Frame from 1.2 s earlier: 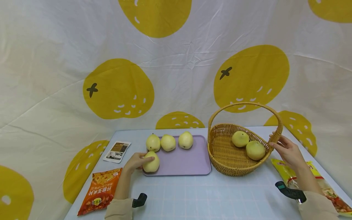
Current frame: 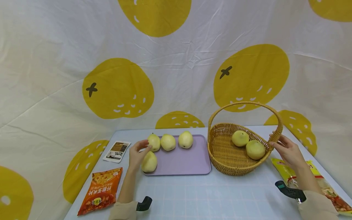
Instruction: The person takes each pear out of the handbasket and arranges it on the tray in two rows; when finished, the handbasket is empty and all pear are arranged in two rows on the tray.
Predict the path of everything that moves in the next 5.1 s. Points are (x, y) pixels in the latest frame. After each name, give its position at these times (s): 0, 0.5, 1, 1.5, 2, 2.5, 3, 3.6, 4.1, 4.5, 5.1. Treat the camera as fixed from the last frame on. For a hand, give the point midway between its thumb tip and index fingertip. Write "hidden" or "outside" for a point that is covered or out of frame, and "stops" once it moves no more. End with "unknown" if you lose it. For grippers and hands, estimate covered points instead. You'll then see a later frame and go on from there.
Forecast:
pale yellow pear: (240, 139) (240, 139) (240, 139) (240, 139) (240, 139) (241, 138) (240, 139) (238, 142) (238, 146) stops
left hand: (148, 145) (179, 143) (202, 144) (223, 143) (234, 136) (243, 134) (245, 136) (242, 138) (243, 145) (242, 145) (241, 144)

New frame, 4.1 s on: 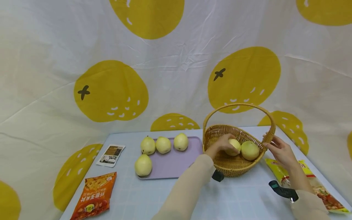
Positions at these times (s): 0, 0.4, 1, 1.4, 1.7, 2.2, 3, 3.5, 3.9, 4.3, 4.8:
pale yellow pear: (233, 147) (232, 148) (232, 149) (217, 151) (198, 153) (177, 160) (178, 160) (178, 159) (177, 159) (172, 163) (166, 165)
left hand: (238, 146) (237, 146) (235, 145) (221, 147) (202, 148) (180, 154) (179, 155) (174, 160) (177, 159) (172, 161) (166, 163)

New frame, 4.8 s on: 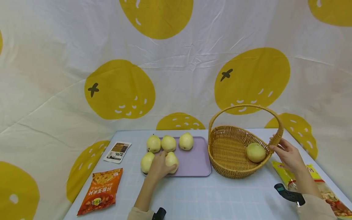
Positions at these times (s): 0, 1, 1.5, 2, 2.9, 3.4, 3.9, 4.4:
left hand: (171, 161) (171, 160) (171, 162) (188, 153) (240, 152) (250, 150) (258, 149) (255, 155)

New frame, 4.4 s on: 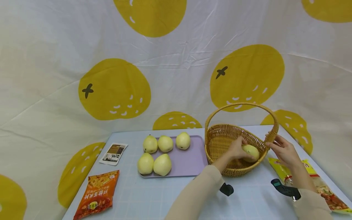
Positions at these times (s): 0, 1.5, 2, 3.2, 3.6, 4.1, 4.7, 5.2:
pale yellow pear: (250, 153) (238, 152) (209, 149) (190, 159) (189, 159) (187, 158) stops
left hand: (252, 152) (234, 151) (204, 149) (193, 160) (191, 160) (188, 157) stops

